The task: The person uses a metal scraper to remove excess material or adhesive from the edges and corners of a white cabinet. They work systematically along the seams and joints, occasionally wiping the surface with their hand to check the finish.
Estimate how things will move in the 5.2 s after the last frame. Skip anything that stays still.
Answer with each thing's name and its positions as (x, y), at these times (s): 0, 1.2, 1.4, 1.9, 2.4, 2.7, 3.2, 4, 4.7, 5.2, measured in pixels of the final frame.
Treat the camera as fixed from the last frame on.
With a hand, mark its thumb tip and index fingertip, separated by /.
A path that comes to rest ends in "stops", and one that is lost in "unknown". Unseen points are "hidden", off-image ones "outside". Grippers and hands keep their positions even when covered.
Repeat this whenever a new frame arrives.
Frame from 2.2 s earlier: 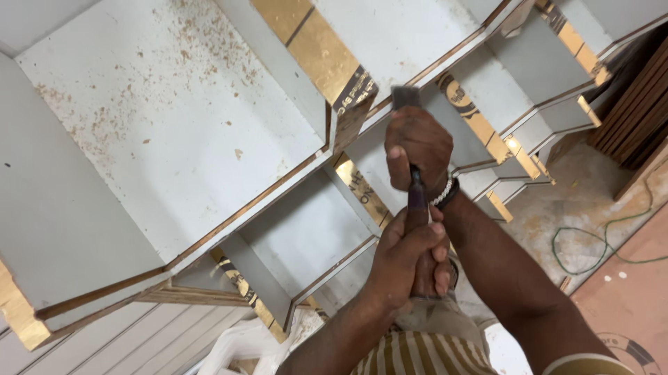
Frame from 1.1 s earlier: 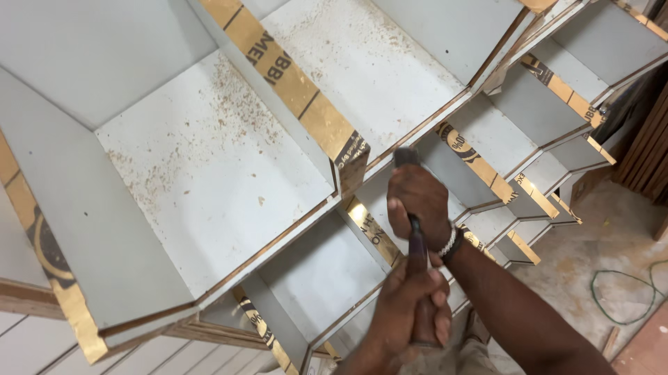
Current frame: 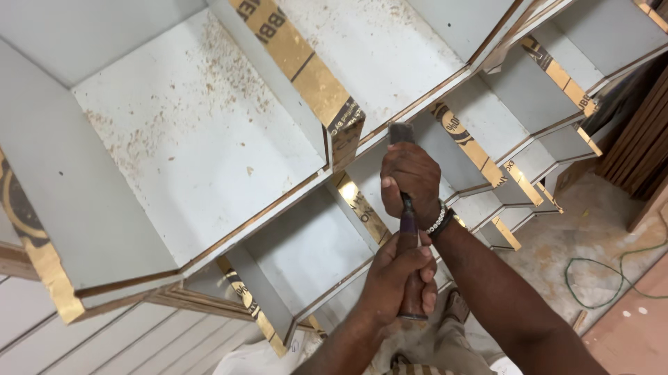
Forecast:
metal chisel scraper with dark wooden handle: (408, 217) (414, 213) (414, 208) (419, 212) (424, 213) (421, 205) (422, 204) (428, 203) (438, 190) (441, 189)
left hand: (423, 249)/(426, 241) (431, 247)/(434, 239) (431, 240)/(434, 235) (438, 245)/(441, 239) (445, 250)/(445, 241) (435, 234)/(439, 228) (438, 233)/(441, 228) (447, 235)/(448, 228) (456, 221)/(458, 217) (458, 217)/(461, 216)
right hand: (387, 173)/(389, 187) (392, 162)/(394, 179) (393, 161)/(395, 178) (396, 164)/(397, 183) (399, 162)/(401, 181) (400, 157)/(400, 173) (403, 152)/(404, 166) (409, 146)/(407, 159) (419, 140)/(419, 158) (422, 139)/(422, 157)

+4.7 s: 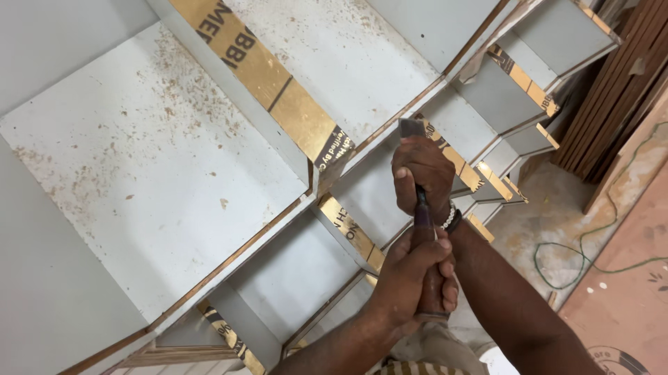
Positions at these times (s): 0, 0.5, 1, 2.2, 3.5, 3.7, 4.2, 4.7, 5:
metal chisel scraper with dark wooden handle: (423, 211) (425, 210) (426, 204) (428, 213) (436, 196) (437, 193) (439, 190) (439, 192) (437, 187)
left hand: (444, 243)/(444, 237) (445, 238)/(446, 235) (443, 232)/(442, 228) (448, 239)/(447, 236) (451, 219)/(451, 219) (454, 214)/(452, 214) (452, 208)/(454, 211) (453, 214)/(453, 215) (448, 207)/(449, 208)
right hand: (400, 161)/(400, 179) (402, 160)/(402, 178) (403, 156)/(405, 172) (407, 164)/(406, 181) (420, 147)/(419, 165) (419, 147)/(417, 161) (421, 141)/(419, 154) (424, 138)/(420, 147) (423, 139)/(421, 153)

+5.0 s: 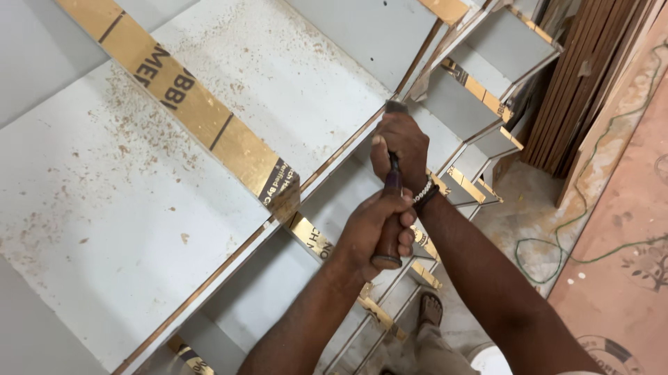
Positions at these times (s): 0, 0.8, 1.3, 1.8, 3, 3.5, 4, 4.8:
metal chisel scraper with dark wooden handle: (394, 179) (452, 266) (481, 228) (498, 193) (393, 148) (430, 174) (426, 243) (375, 344)
left hand: (404, 197)/(407, 199) (451, 323)/(435, 291) (399, 132)/(359, 86) (350, 154)/(349, 150) (342, 168)/(371, 169) (279, 247)/(274, 222) (285, 297)/(228, 284) outside/(206, 333)
right hand: (375, 134)/(377, 148) (443, 275)/(432, 281) (470, 239)/(462, 239) (497, 205)/(482, 202) (420, 151)/(376, 157) (440, 187)/(427, 171) (433, 248)/(416, 231) (378, 353)/(365, 316)

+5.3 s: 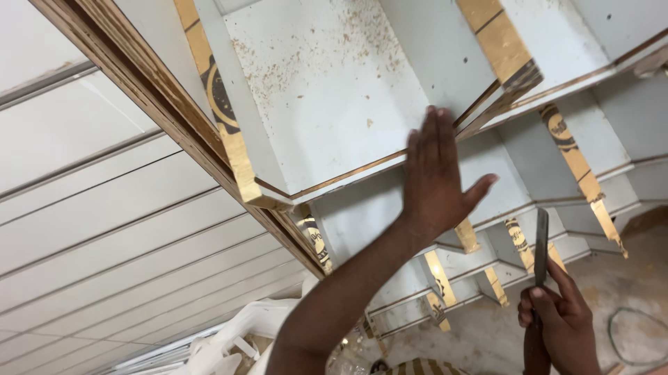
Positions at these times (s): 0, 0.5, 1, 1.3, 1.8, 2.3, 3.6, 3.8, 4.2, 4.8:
metal chisel scraper with dark wooden handle: (539, 286) (553, 273) (504, 269) (482, 271) (478, 295) (508, 349) outside outside outside outside
left hand: (496, 177)/(442, 113) (568, 142)/(458, 86) (262, 206)/(216, 218) (255, 200)/(230, 198) (307, 234)/(275, 217) (443, 324)/(395, 285) (444, 340)/(398, 292) (440, 366)/(395, 311) (408, 364)/(426, 347) (413, 331)/(439, 366)
right hand: (535, 293)/(544, 259) (550, 285)/(553, 258) (490, 277)/(490, 252) (475, 282)/(475, 255) (476, 304)/(476, 274) (503, 355)/(505, 319) outside/(497, 366) outside/(473, 355) outside/(438, 366) outside/(431, 372)

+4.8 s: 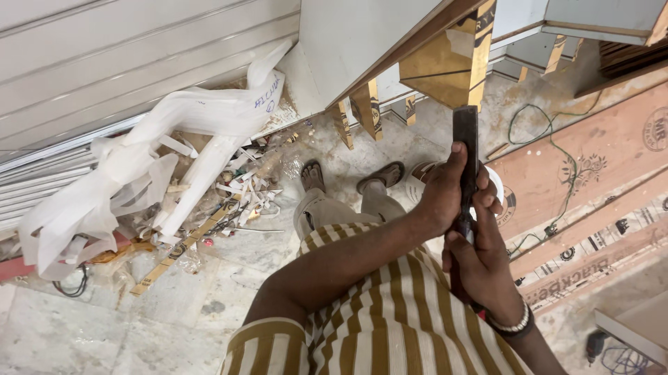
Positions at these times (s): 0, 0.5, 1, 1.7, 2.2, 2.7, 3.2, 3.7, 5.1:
metal chisel scraper with dark wooden handle: (466, 208) (469, 193) (473, 186) (471, 196) (483, 197) (493, 198) (514, 200) (511, 177) (520, 196)
left hand: (452, 144)/(480, 183) (442, 130)/(478, 172) (444, 128)/(480, 171) (440, 130)/(475, 166) (452, 137)/(490, 171) (469, 131)/(501, 176) (508, 182)/(502, 184) (494, 151)/(485, 154) (533, 105)/(521, 123)
right hand: (455, 235)/(466, 190) (464, 228)/(471, 179) (470, 234)/(476, 181) (464, 235)/(472, 182) (479, 238)/(486, 188) (483, 239)/(489, 185) (519, 227)/(508, 219) (543, 201)/(526, 198) (510, 249)/(500, 212)

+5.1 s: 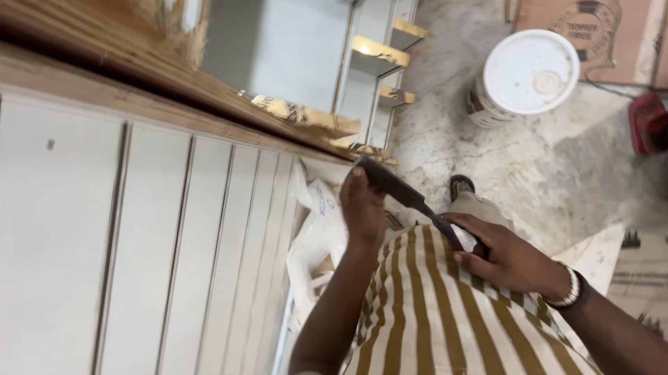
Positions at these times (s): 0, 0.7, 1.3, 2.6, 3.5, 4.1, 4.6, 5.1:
metal chisel scraper with dark wooden handle: (426, 211) (414, 220) (408, 205) (395, 188) (390, 183) (379, 178) (379, 171) (432, 173)
left hand: (358, 172)/(376, 169) (353, 183)/(385, 194) (339, 175)/(372, 185) (327, 156)/(358, 162) (325, 152)/(356, 159) (314, 151)/(343, 155) (312, 145)/(342, 151) (314, 186)/(322, 176)
right hand: (452, 257)/(440, 217) (466, 266)/(444, 225) (486, 249)/(450, 210) (462, 221)/(427, 189) (452, 220)/(418, 189) (437, 216)/(413, 183) (451, 208)/(415, 175) (492, 235)/(472, 183)

